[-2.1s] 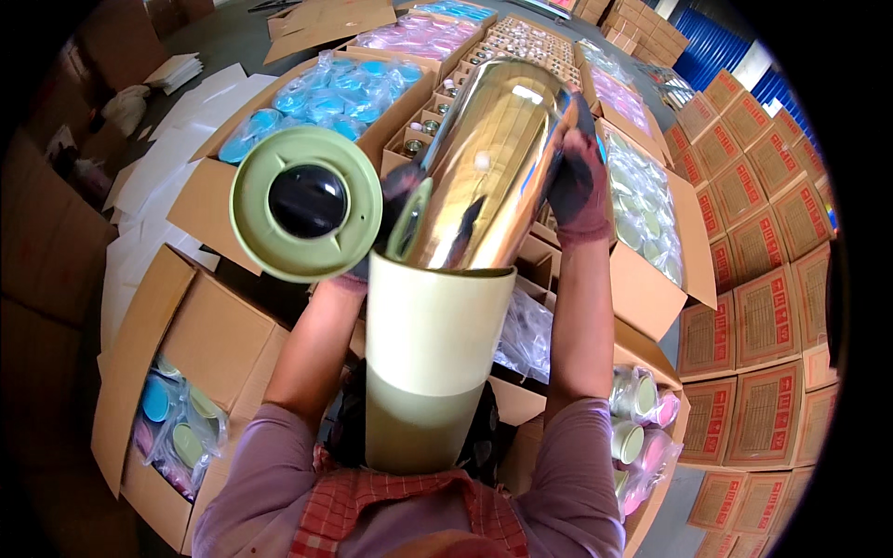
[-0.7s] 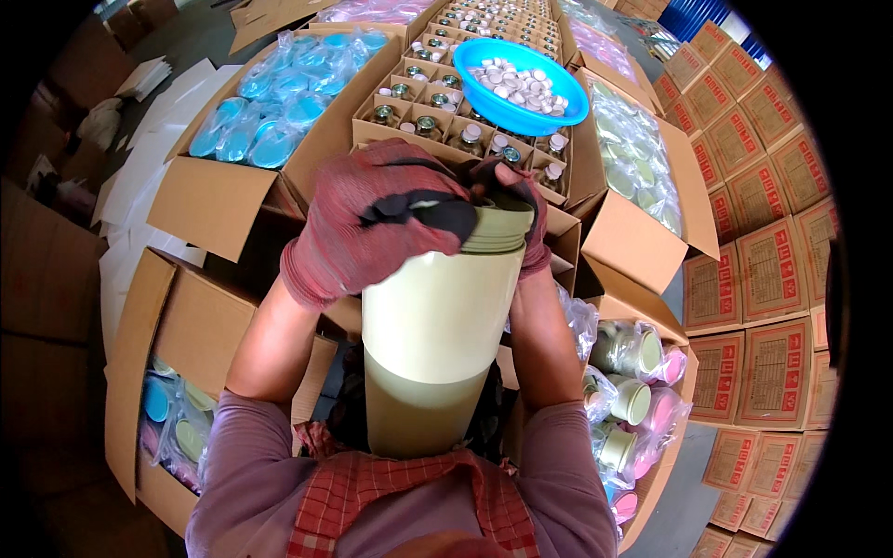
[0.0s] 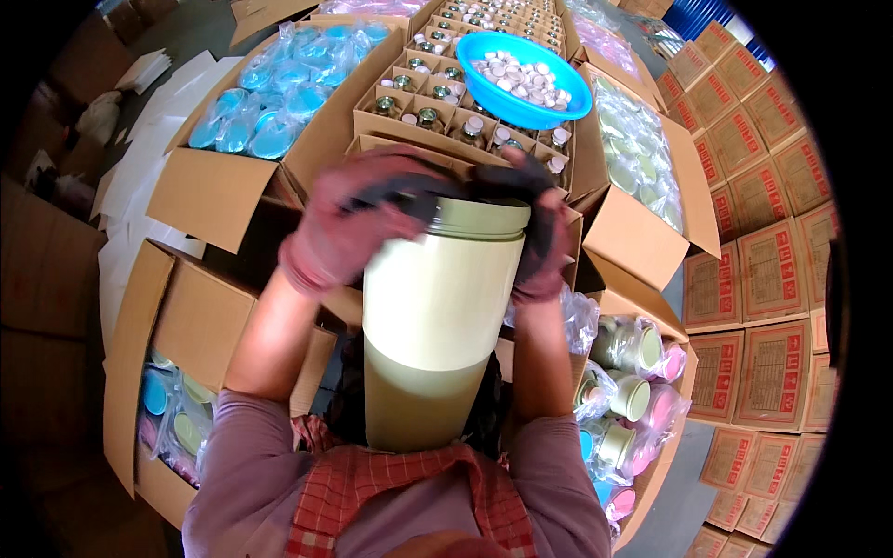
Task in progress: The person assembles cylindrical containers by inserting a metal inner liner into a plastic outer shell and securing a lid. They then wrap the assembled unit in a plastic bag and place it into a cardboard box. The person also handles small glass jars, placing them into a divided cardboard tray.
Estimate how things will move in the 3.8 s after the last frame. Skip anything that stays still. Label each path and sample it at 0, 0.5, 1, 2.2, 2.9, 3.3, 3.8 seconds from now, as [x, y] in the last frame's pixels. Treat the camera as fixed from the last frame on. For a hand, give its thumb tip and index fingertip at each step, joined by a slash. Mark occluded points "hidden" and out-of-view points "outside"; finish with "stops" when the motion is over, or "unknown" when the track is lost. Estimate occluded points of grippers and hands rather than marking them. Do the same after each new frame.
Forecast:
pale green thermos shell: [433, 338] [433, 336] [435, 338] [434, 335] [433, 343] [448, 364] [469, 427]
green screw base with black center: [460, 212] [448, 207] [458, 211] [450, 208] [464, 224] [474, 243] [539, 354]
left hand: [424, 231]/[437, 177] [364, 206]/[384, 183] [425, 214]/[428, 172] [396, 216]/[402, 177] [440, 260]/[461, 183] [445, 250]/[472, 234] [511, 296]/[530, 273]
right hand: [563, 197]/[509, 157] [589, 224]/[551, 163] [580, 201]/[553, 146] [564, 203]/[539, 145] [528, 221]/[496, 185] [521, 234]/[492, 211] [572, 414]/[558, 358]

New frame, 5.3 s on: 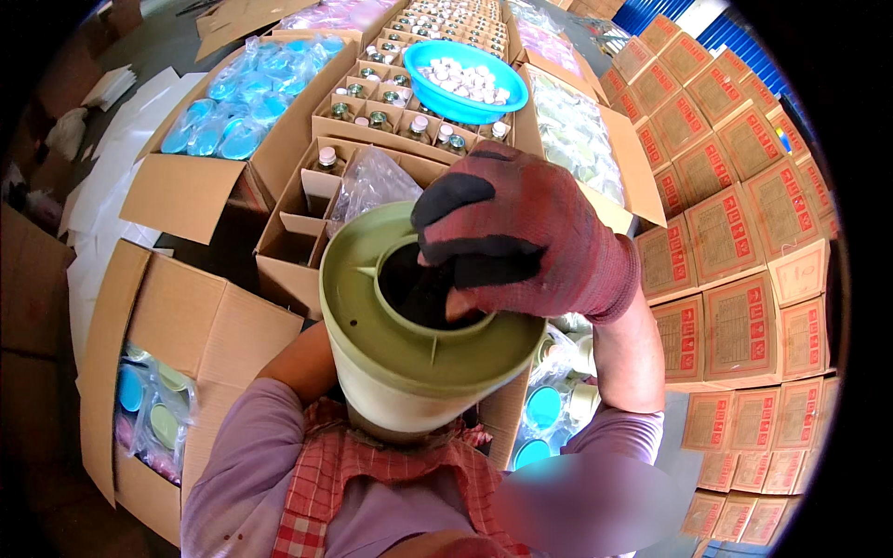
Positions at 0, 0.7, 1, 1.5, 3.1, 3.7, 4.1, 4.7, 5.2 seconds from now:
pale green thermos shell: [405, 398] [413, 331] [360, 307] [389, 282] [422, 275] [499, 324] [632, 296] [568, 307] [560, 305]
green screw base with black center: [430, 290] [409, 234] [346, 199] [400, 202] [436, 188] hidden hidden hidden hidden
clear plastic bag: [374, 184] [374, 184] [374, 184] [496, 254] [444, 232] [524, 295] [649, 322] [591, 311] [564, 295]
left hand: [456, 273]/[473, 260] [358, 270]/[369, 268] [319, 281]/[322, 276] [334, 261]/[345, 261] [337, 384]/[346, 371] [359, 429]/[361, 408] [505, 359]/[526, 308] [454, 328]/[462, 296] [437, 315]/[443, 289]
right hand: [459, 295]/[440, 246] [442, 219]/[469, 193] [476, 185]/[490, 174] [369, 172]/[390, 158] [471, 388]/[452, 370] [428, 309]/[426, 305] [654, 301]/[665, 294] [572, 327]/[580, 321] [576, 331]/[578, 323]

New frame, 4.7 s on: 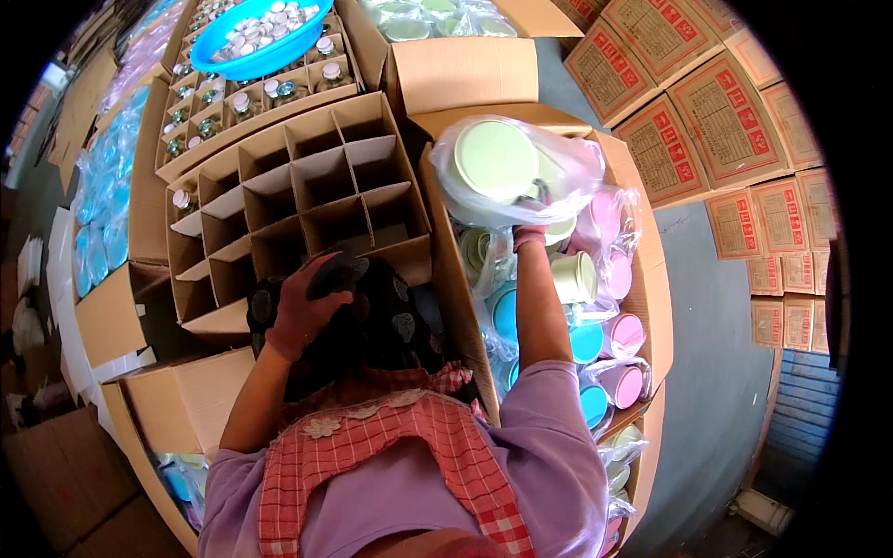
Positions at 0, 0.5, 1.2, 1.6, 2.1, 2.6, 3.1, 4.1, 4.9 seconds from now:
pale green thermos shell: [498, 181] [478, 183] stops
clear plastic bag: [513, 181] [461, 186] stops
pale green thermos shell: [506, 177] [506, 177] hidden hidden [542, 148] [382, 62] [221, 194] [206, 289] [245, 277]
green cup lid: [539, 166] [539, 166] hidden hidden [607, 130] [492, 19] [153, 217] [501, 164] [504, 232]
clear plastic bag: [501, 161] [501, 161] hidden hidden [525, 153] [371, 52] [231, 197] [205, 256] [240, 254]
left hand: [349, 297]/[341, 258] [334, 287]/[328, 255] [349, 288]/[338, 257] [341, 293]/[328, 262] [327, 277]/[324, 250] [366, 167]/[360, 134] [222, 242]/[245, 210] [229, 280]/[242, 257] [241, 278]/[252, 264]
right hand: [524, 195]/[533, 182] [529, 199]/[528, 188] [518, 158]/[514, 143] [509, 155]/[506, 140] [542, 142]/[541, 132] [399, 159]/[386, 136] [229, 274]/[185, 140] [525, 172]/[494, 175] [546, 239]/[559, 228]

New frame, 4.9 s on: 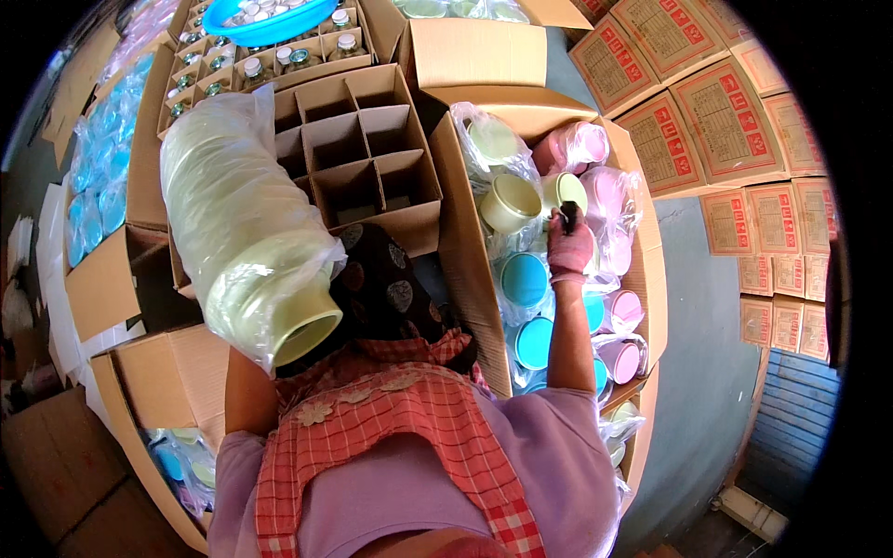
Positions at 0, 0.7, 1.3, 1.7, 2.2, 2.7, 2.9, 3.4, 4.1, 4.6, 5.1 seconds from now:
pale green thermos shell: [251, 237] [338, 259] [285, 275] [255, 303] [171, 334] [213, 303] [206, 287] [206, 287] [206, 287] [206, 287] [295, 279]
green screw base with black center: hidden [326, 125] [236, 161] [222, 184] [144, 262] [101, 256] [110, 208] [138, 224] [113, 231] [120, 263] [139, 173]
clear plastic bag: [244, 216] [337, 166] [399, 89] [248, 147] stops
shiny silver thermos liner: [188, 167] [188, 167] [188, 167] [188, 167] hidden hidden hidden [200, 169] [125, 163] [169, 135] hidden
left hand: [246, 239]/[258, 225] [300, 251]/[295, 219] [221, 258]/[243, 236] [231, 231]/[250, 212] [85, 271]/[108, 206] [129, 304]/[79, 221] [132, 228]/[96, 184] [146, 231]/[126, 216] [127, 194]/[136, 168] [107, 224]/[118, 187] [108, 212]/[117, 178]
right hand: [551, 211]/[564, 202] [374, 169]/[368, 102] [466, 139]/[476, 125] [199, 219]/[224, 201] [136, 217]/[127, 174] [142, 167]/[137, 195] [158, 178]/[151, 192] [195, 172]/[188, 155] [131, 201]/[85, 221] [174, 68]/[159, 33] [239, 194]/[221, 195]

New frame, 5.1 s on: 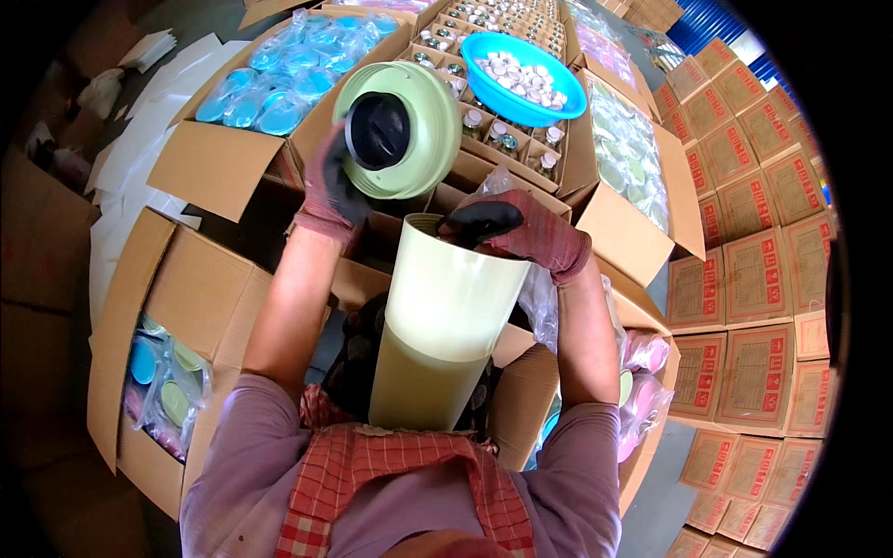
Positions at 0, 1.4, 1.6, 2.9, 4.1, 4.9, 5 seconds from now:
pale green thermos shell: [440, 328] [454, 317] [454, 322] [452, 309] [448, 375] [459, 408] [476, 381]
green screw base with black center: [396, 130] [524, 205] [538, 222] [495, 207] [494, 301] [517, 372] [549, 337]
left hand: [342, 126]/[368, 109] [439, 204]/[447, 182] [505, 247]/[515, 203] [468, 218]/[473, 191] [489, 268]/[512, 280] [493, 304]/[508, 309] [478, 298]/[491, 299]
right hand: [481, 243]/[455, 224] [591, 236]/[539, 180] [569, 215]/[529, 174] [572, 224]/[550, 181] [532, 317]/[504, 280] [525, 359]/[537, 312] [541, 307]/[566, 285]

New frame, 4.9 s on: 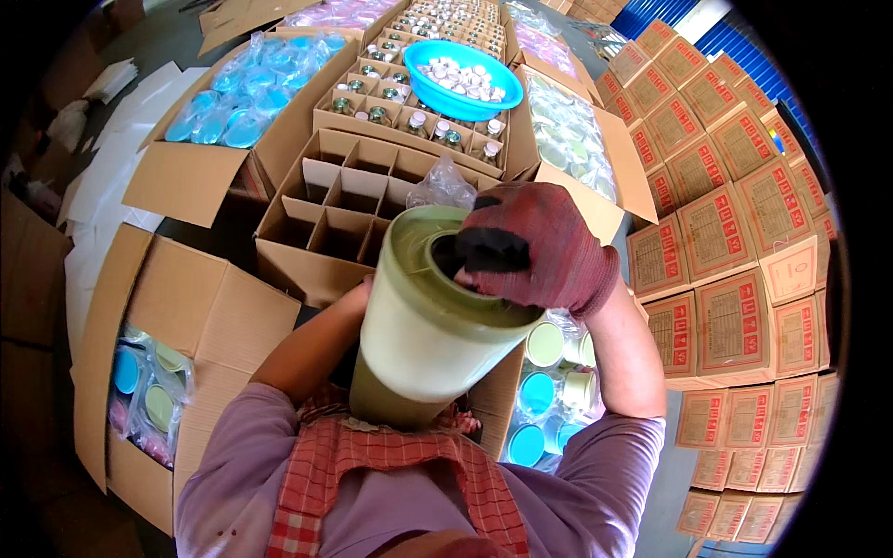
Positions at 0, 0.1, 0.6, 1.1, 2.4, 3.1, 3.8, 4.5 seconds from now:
pale green thermos shell: [426, 349] [439, 327] [415, 354] [431, 311] [352, 275] [414, 262] stops
green screw base with black center: [458, 265] [484, 244] [441, 264] [467, 218] [341, 186] [419, 161] stops
clear plastic bag: [444, 186] [444, 186] [444, 186] [444, 186] [447, 215] [413, 152] [413, 158] [396, 168]
left hand: [447, 263]/[462, 268] [432, 260]/[445, 263] [457, 265]/[472, 270] [417, 253]/[425, 250] [298, 262]/[305, 253] [381, 147]/[392, 137] [387, 163]/[394, 160] [344, 161]/[363, 148]
right hand: [471, 276]/[476, 239] [483, 243]/[504, 227] [464, 283]/[444, 246] [470, 226]/[480, 210] [457, 176]/[482, 167] [467, 185]/[461, 179] [475, 188]/[467, 184] [492, 207]/[485, 201]

